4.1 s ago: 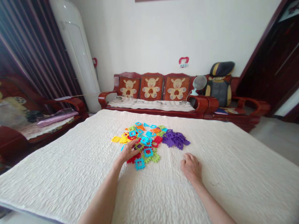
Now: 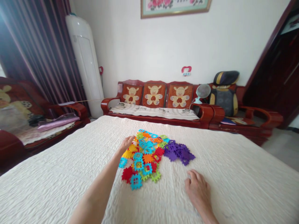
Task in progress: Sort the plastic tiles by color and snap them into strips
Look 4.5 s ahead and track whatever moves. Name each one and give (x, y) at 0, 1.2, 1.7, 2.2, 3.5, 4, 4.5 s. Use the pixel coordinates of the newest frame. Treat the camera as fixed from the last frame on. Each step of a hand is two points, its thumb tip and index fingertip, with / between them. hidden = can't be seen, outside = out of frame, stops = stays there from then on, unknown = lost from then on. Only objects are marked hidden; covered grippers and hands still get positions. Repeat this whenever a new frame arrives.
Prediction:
pile of mixed-color plastic tiles: hidden (148, 157) (147, 158) (146, 155) (145, 154) (144, 150) hidden

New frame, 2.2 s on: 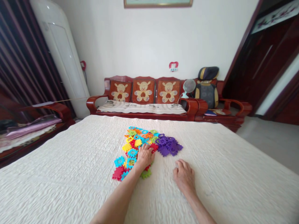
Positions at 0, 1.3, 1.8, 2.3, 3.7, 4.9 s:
pile of mixed-color plastic tiles: (136, 151) (135, 150) (134, 146) hidden (129, 153) (130, 149)
left hand: (154, 153)/(154, 151) (159, 160)/(160, 155) (156, 160)/(155, 161) unknown
right hand: (178, 168)/(176, 162) (178, 168)/(176, 162) (178, 168)/(175, 162) (178, 168)/(175, 162) (178, 167)/(175, 161) (154, 137)/(151, 133)

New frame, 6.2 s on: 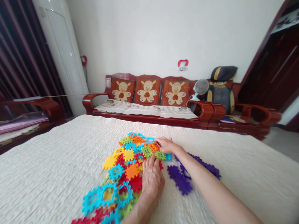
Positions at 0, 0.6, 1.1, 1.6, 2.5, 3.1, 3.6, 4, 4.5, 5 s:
pile of mixed-color plastic tiles: (125, 174) (126, 174) (125, 174) (122, 174) (126, 170) (125, 169) (123, 171) (123, 172) (130, 164) (130, 164)
purple square window tile: (158, 144) (158, 139) (167, 149) (169, 148) (169, 150) hidden hidden hidden hidden hidden
left hand: (156, 167)/(159, 159) (157, 167)/(160, 160) (157, 167)/(161, 161) (158, 168)/(161, 158) (156, 167)/(160, 160) (156, 166)/(159, 159) (148, 160)/(148, 149) (149, 160)/(150, 151) (159, 167)/(161, 162) (157, 169)/(160, 163)
right hand: (160, 149)/(154, 142) (163, 142)/(155, 136) (173, 152)/(164, 146) unknown

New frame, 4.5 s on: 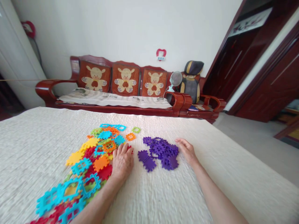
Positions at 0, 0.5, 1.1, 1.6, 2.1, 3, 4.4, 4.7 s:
purple triangle tile: hidden (176, 148) (176, 135) (177, 129) stops
right hand: (177, 142)/(176, 140) (171, 150)/(169, 147) (180, 137)/(178, 132) (180, 131)/(176, 129) (179, 129)/(176, 128) (180, 129)/(177, 128) (169, 139)/(166, 138) (166, 143)/(163, 142)

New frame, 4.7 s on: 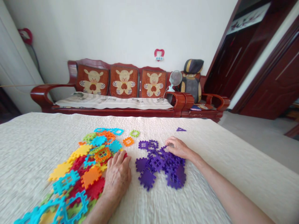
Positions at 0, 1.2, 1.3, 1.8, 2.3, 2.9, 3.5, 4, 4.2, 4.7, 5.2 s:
purple triangle tile: hidden (160, 139) (162, 140) (166, 138) (177, 141) (176, 141) (180, 128) (179, 129) (180, 129) stops
right hand: (169, 148)/(165, 147) (161, 144)/(159, 143) (162, 143)/(160, 143) (166, 139)/(163, 140) (183, 145)/(175, 137) (181, 140)/(176, 138) (184, 129)/(180, 127) (183, 130)/(180, 128) (183, 130)/(181, 129) (188, 144)/(185, 142) (187, 162)/(184, 160)

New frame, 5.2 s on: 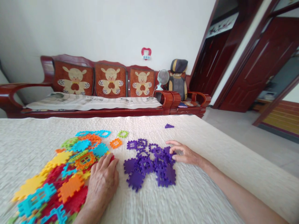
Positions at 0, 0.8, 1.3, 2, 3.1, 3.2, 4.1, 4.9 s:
purple triangle tile: (172, 154) (172, 143) (169, 123) (168, 124) stops
right hand: (174, 157)/(172, 156) (177, 145)/(172, 143) (172, 125)/(170, 123) (172, 125)/(168, 124) (167, 136)/(164, 132) (166, 149)/(161, 141) (155, 148)/(151, 138) (165, 155)/(164, 147)

